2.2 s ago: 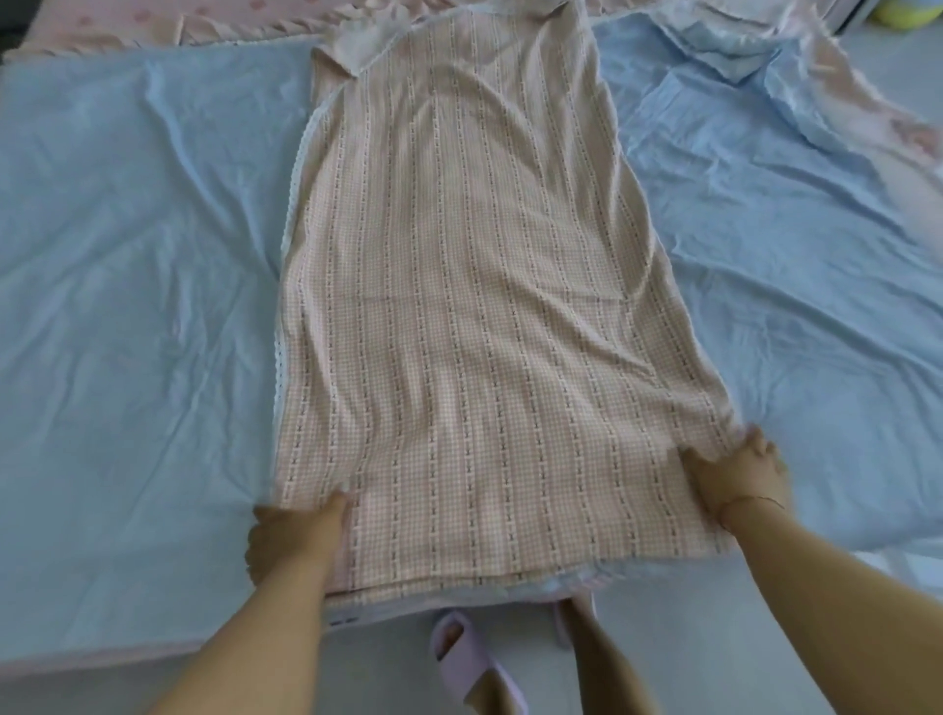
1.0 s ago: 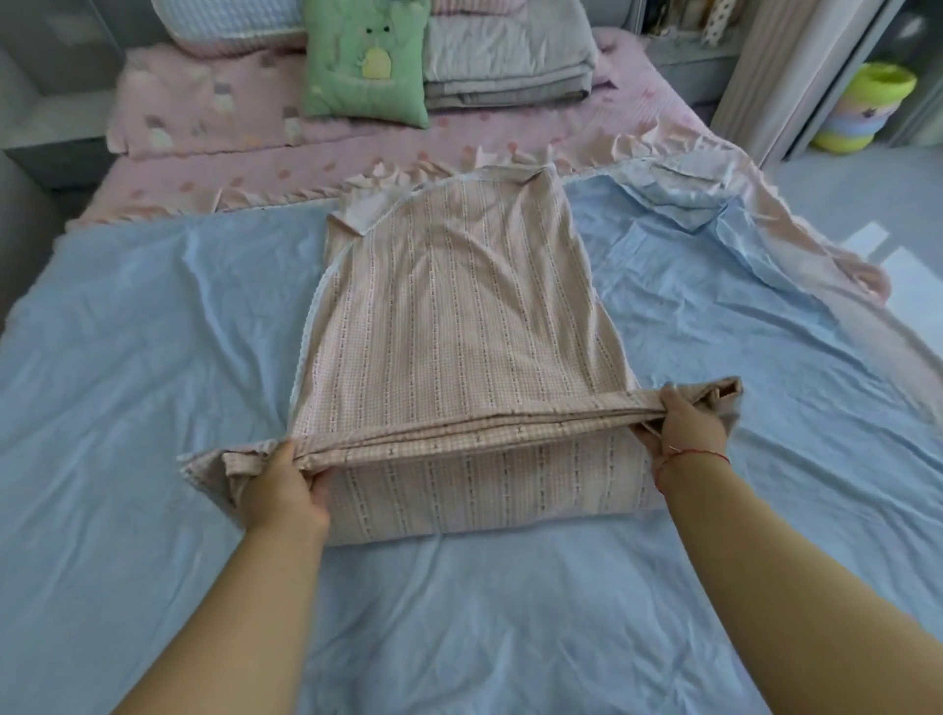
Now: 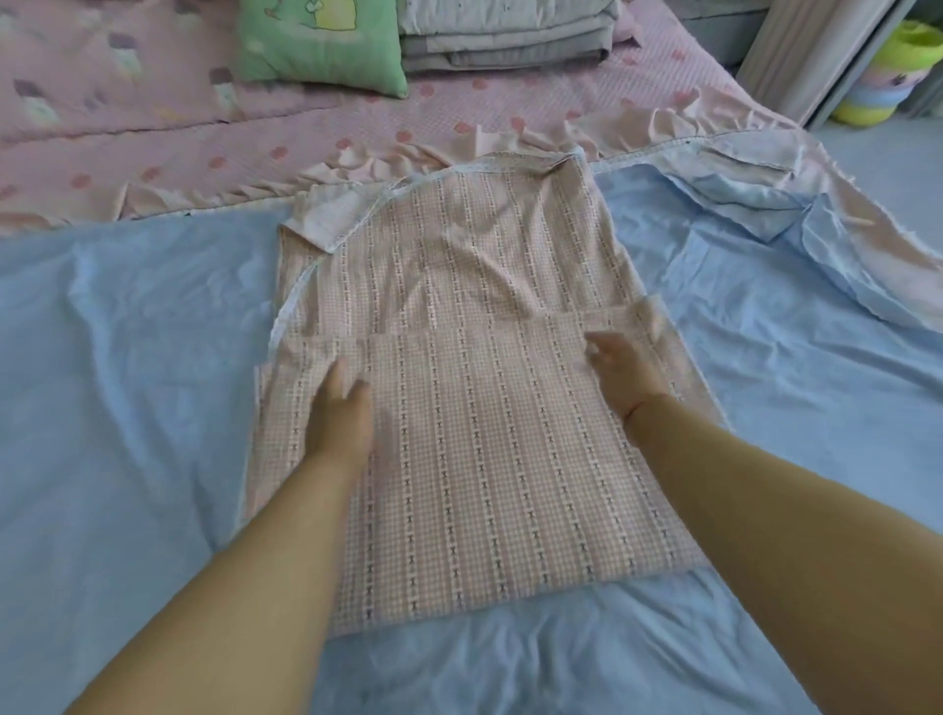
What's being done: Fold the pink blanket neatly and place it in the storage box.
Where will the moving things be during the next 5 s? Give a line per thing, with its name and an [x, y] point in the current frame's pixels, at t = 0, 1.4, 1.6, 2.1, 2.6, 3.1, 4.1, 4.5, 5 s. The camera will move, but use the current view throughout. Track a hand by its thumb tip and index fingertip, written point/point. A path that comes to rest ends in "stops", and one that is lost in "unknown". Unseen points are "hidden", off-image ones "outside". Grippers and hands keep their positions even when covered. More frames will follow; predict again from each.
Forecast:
pink striped blanket: [471, 405] [512, 421] [566, 516] [554, 522] [503, 407] [485, 382] [490, 366] [534, 428] [536, 444]
left hand: [362, 375]/[354, 357] [318, 580]/[294, 545] outside/[216, 702] [262, 571]/[276, 598] [283, 303]/[295, 293] [414, 491]/[395, 478] [384, 470]/[386, 448] [569, 568]/[571, 532] [498, 366]/[486, 381]
right hand: [589, 352]/[585, 346] [745, 486]/[762, 455] outside [883, 465]/[894, 479] [677, 218]/[678, 245] [603, 458]/[606, 460] [578, 399]/[574, 391] [650, 389]/[652, 393] [626, 423]/[637, 438]

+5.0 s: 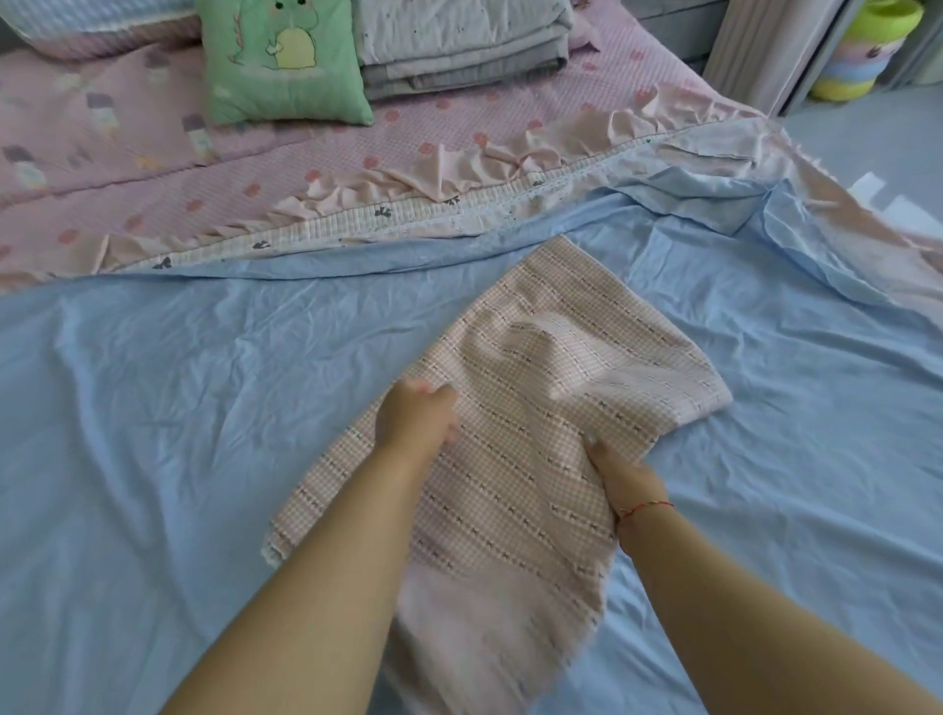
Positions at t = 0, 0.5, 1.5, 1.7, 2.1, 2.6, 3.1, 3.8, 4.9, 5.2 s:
pink striped blanket: [501, 457] [527, 441] [500, 520] [444, 406] [480, 490] [495, 549] [484, 555] [513, 570] outside hidden
left hand: [450, 385]/[443, 400] [468, 367]/[422, 372] [247, 394]/[265, 378] [125, 321]/[137, 279] outside/[304, 631] [355, 603]/[338, 630] [416, 546]/[385, 502] [407, 542]/[390, 549] outside unknown
right hand: [583, 430]/[603, 443] [577, 438]/[578, 454] [749, 301]/[717, 319] [762, 205]/[721, 200] [691, 522]/[700, 535] [640, 534]/[649, 542] [541, 537]/[550, 478] [619, 557]/[636, 538] outside unknown

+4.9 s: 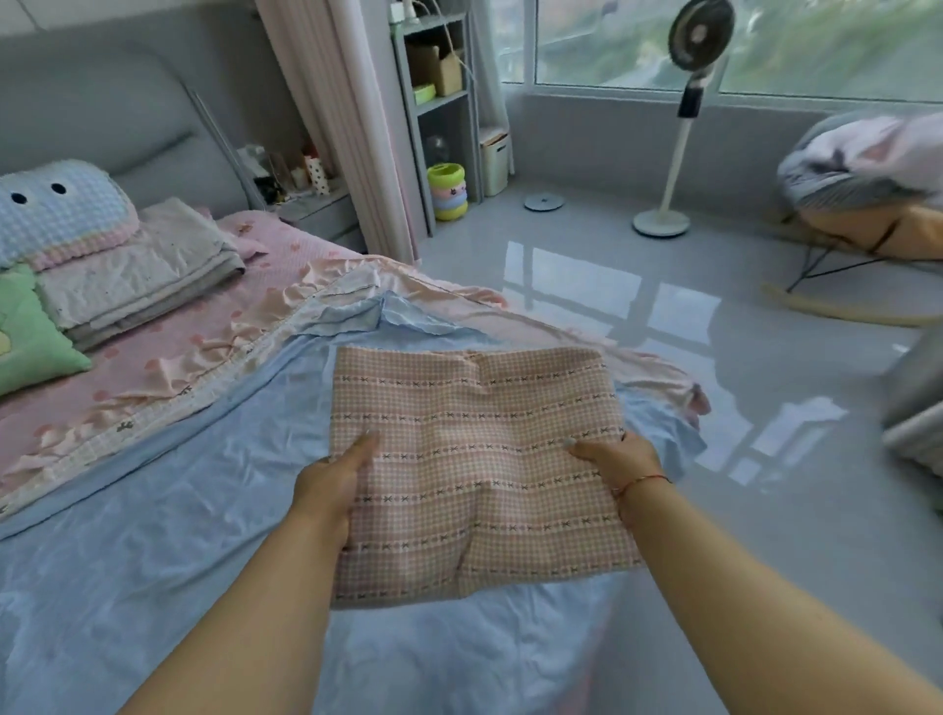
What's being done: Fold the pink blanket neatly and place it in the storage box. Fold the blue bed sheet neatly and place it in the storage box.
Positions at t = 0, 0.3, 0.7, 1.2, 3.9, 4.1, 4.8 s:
pink striped blanket: [479, 472] [680, 517] outside outside outside stops
left hand: [381, 428]/[379, 447] [592, 424]/[574, 447] outside outside outside outside unknown
right hand: [562, 442]/[581, 431] [805, 532]/[826, 538] outside outside outside unknown

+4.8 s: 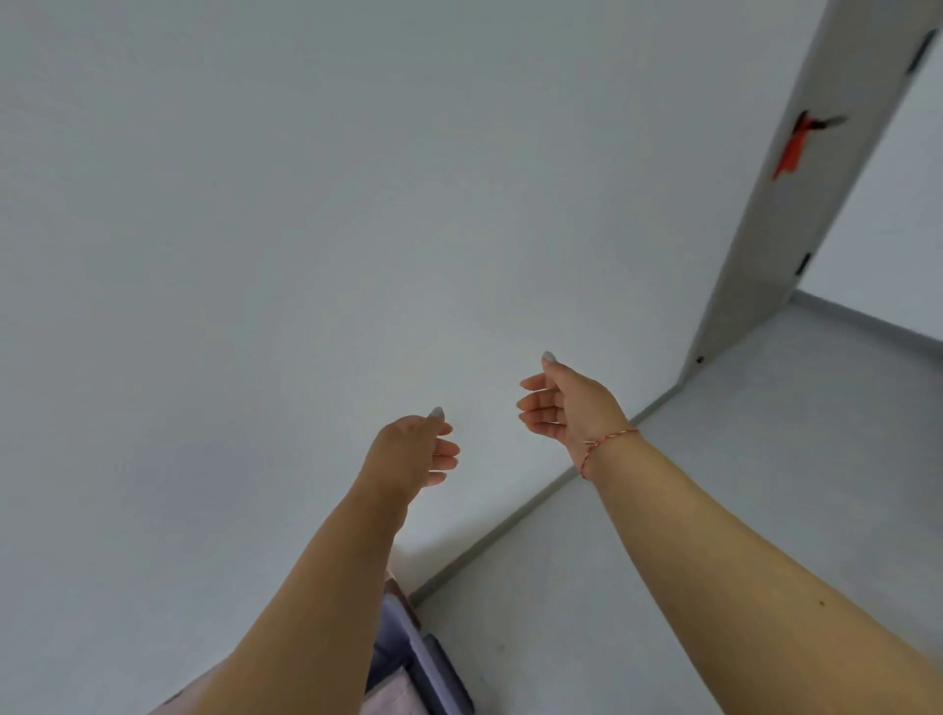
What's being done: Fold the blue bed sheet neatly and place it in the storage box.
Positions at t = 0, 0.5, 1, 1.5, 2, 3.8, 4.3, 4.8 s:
left hand: [437, 412]/[452, 435] [674, 423]/[679, 453] outside outside outside outside outside outside
right hand: [542, 355]/[524, 389] [885, 394]/[835, 428] outside outside outside outside outside outside

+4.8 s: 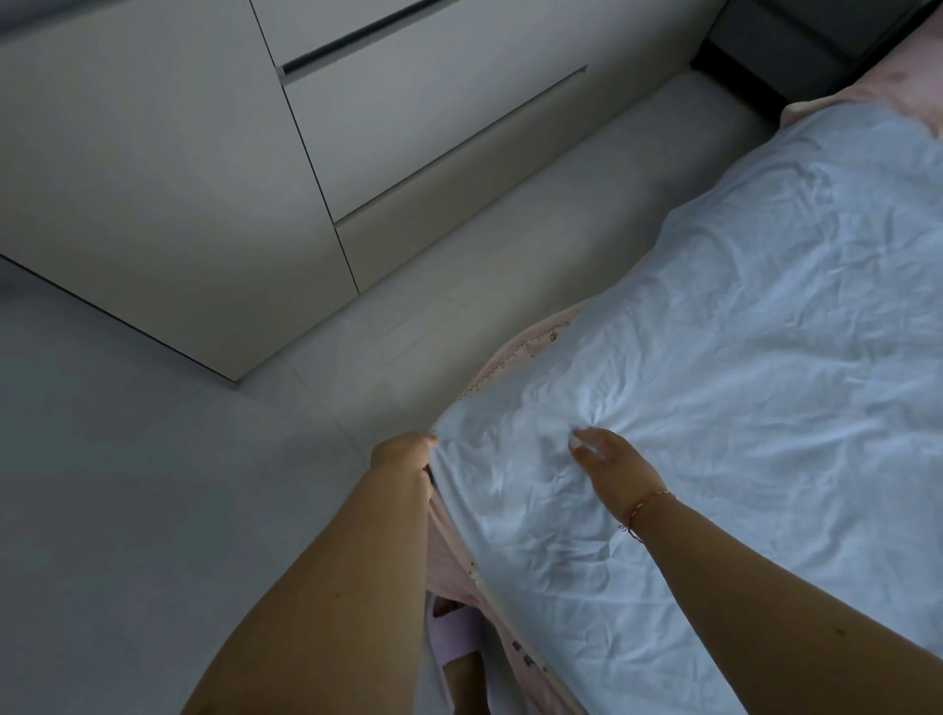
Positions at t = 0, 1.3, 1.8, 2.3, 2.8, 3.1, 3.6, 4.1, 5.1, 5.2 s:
light blue bed sheet: [766, 413] [836, 421] outside outside outside outside outside outside outside outside
left hand: [440, 442]/[440, 447] [491, 217]/[502, 222] [827, 456]/[866, 493] outside outside outside unknown
right hand: [570, 439]/[569, 428] [647, 423]/[648, 429] [920, 256]/[840, 261] [902, 354]/[829, 403] outside outside outside outside unknown

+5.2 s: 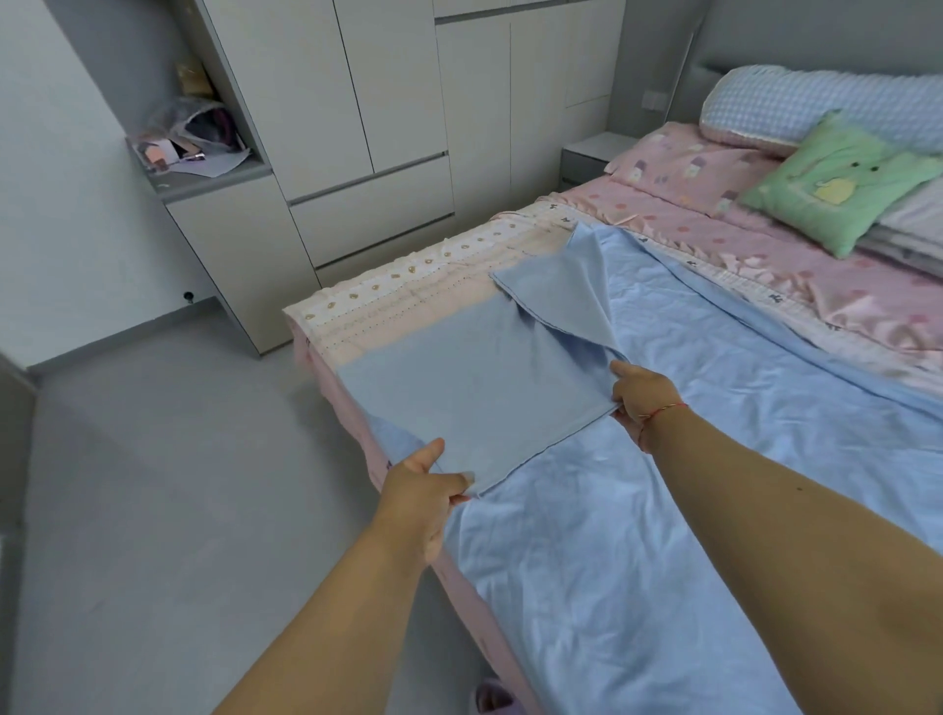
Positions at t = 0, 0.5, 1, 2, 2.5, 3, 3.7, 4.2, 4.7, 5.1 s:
light blue bed sheet: [648, 486] [712, 542] [715, 532] [751, 587] [733, 558] [699, 535] stops
left hand: [471, 485]/[441, 447] [613, 681]/[544, 603] outside outside outside outside outside outside outside outside
right hand: [613, 393]/[607, 365] [771, 527]/[750, 483] [925, 659]/[878, 589] outside outside outside outside outside outside outside

